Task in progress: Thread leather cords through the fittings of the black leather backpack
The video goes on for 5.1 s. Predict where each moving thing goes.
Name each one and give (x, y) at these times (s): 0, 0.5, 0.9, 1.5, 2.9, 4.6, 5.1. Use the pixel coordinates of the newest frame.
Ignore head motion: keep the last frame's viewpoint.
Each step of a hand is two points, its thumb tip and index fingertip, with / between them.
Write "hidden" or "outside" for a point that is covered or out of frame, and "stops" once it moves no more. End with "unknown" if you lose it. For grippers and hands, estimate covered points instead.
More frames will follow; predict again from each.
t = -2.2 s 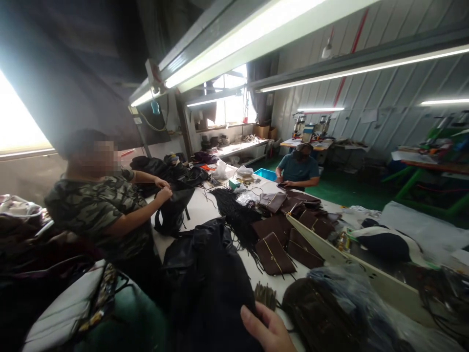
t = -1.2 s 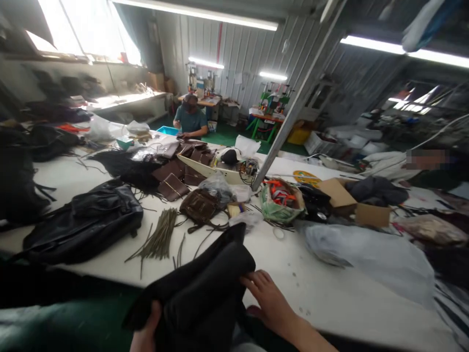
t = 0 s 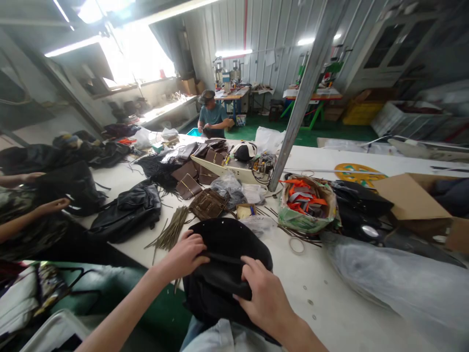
black leather backpack with eyelets: (224, 274) (204, 273) (196, 286) (205, 270) (218, 269) hidden (224, 267)
left hand: (209, 259)/(208, 251) (191, 302)/(182, 301) (179, 303)/(176, 296) (193, 263)/(193, 258) (205, 293)/(200, 292) unknown
right hand: (238, 296)/(243, 285) (231, 320)/(233, 300) (217, 320)/(221, 314) (231, 287)/(229, 265) (233, 265)/(235, 247) (160, 197)/(166, 202) unknown

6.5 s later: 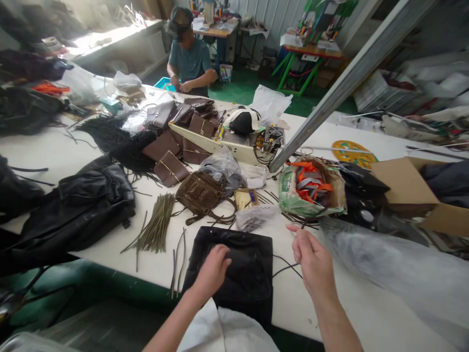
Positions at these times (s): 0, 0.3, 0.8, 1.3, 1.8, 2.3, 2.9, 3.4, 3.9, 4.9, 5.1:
black leather backpack with eyelets: (236, 276) (230, 274) (222, 272) (220, 273) (221, 274) (226, 276) (235, 270) stops
black leather cord: (287, 266) (278, 256) (282, 260) (281, 259) (283, 261) (287, 261) (287, 254) (238, 234) (244, 256) (250, 250) (250, 250)
left hand: (228, 263)/(233, 253) (217, 238)/(217, 239) (219, 240)/(215, 243) (219, 242)/(217, 244) (222, 239)/(218, 243) (227, 237)/(223, 239) (218, 208)/(212, 215) (169, 194)/(156, 205) (165, 187)/(159, 196) unknown
right hand: (296, 229)/(285, 229) (280, 239)/(276, 237) (233, 252)/(231, 250) (229, 254)/(226, 252) (230, 249)/(227, 248) (227, 256)/(228, 245) (317, 282)/(311, 291) (305, 256)/(307, 267) (396, 326)/(389, 327) (255, 254)/(253, 261) (253, 256)/(251, 262)

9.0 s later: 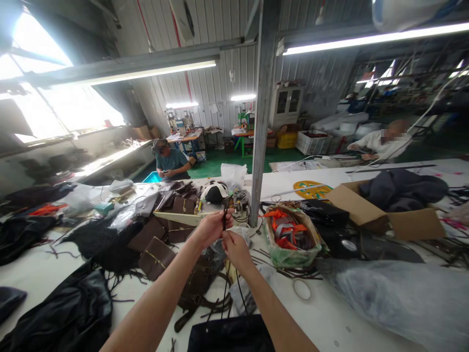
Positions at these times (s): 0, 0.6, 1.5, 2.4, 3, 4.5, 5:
black leather cord: (226, 269) (226, 271) (225, 251) (221, 251) (222, 265) hidden hidden
left hand: (226, 212)/(230, 212) (224, 216)/(230, 216) (223, 197)/(223, 201) (222, 197)/(221, 204) (226, 210)/(226, 213) unknown
right hand: (223, 230)/(225, 245) (225, 230)/(224, 241) (222, 250)/(222, 256) (215, 192)/(212, 193) (213, 204)/(214, 207) unknown

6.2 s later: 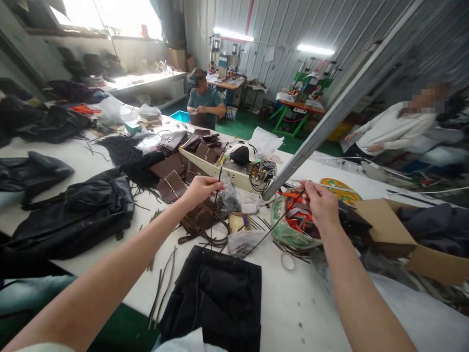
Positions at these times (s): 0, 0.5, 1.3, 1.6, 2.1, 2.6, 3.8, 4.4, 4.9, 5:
black leather backpack with eyelets: (216, 301) (216, 301) (216, 301) (216, 301) (216, 301) (216, 301) (197, 286) (195, 289) (195, 289) (189, 283)
black leather cord: (245, 249) (249, 219) (253, 223) (238, 231) (227, 231) (221, 242) (228, 232) (227, 232) (228, 232) (221, 234)
left hand: (226, 183)/(225, 186) (262, 182)/(258, 185) (276, 167)/(267, 173) (246, 191)/(243, 194) (230, 197)/(231, 196) (188, 220)/(191, 220) (184, 255)/(188, 252) (182, 259)/(187, 257) (184, 261)/(189, 259) (188, 261)/(191, 258)
right hand: (307, 181)/(300, 182) (261, 162)/(252, 163) (266, 147)/(258, 147) (281, 193)/(275, 190) (225, 205)/(234, 183) (224, 222)/(220, 224) (194, 251)/(192, 256) (194, 253)/(195, 257) (192, 254)/(192, 259) (193, 255)/(193, 261)

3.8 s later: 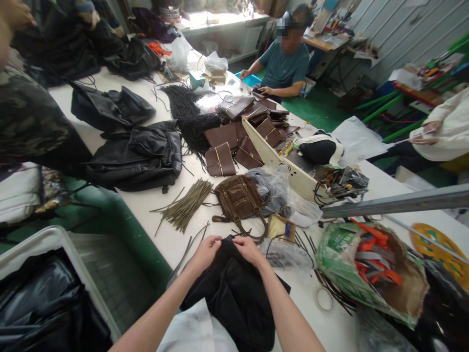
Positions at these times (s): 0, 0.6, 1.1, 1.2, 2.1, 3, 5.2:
black leather backpack with eyelets: (231, 291) (228, 296) (229, 298) (222, 287) (215, 282) (221, 299) hidden
black leather cord: (275, 242) (274, 243) (276, 244) (266, 241) (212, 244) (202, 239) hidden
left hand: (219, 242)/(222, 239) (217, 246)/(221, 244) (218, 248)/(221, 246) (222, 251)/(223, 246) (194, 203)/(194, 203) (156, 177)/(158, 169) unknown
right hand: (230, 244)/(226, 246) (230, 245)/(227, 246) (229, 248)/(226, 250) (229, 249)/(226, 252) (220, 227)/(224, 217) (228, 240)/(235, 244) unknown

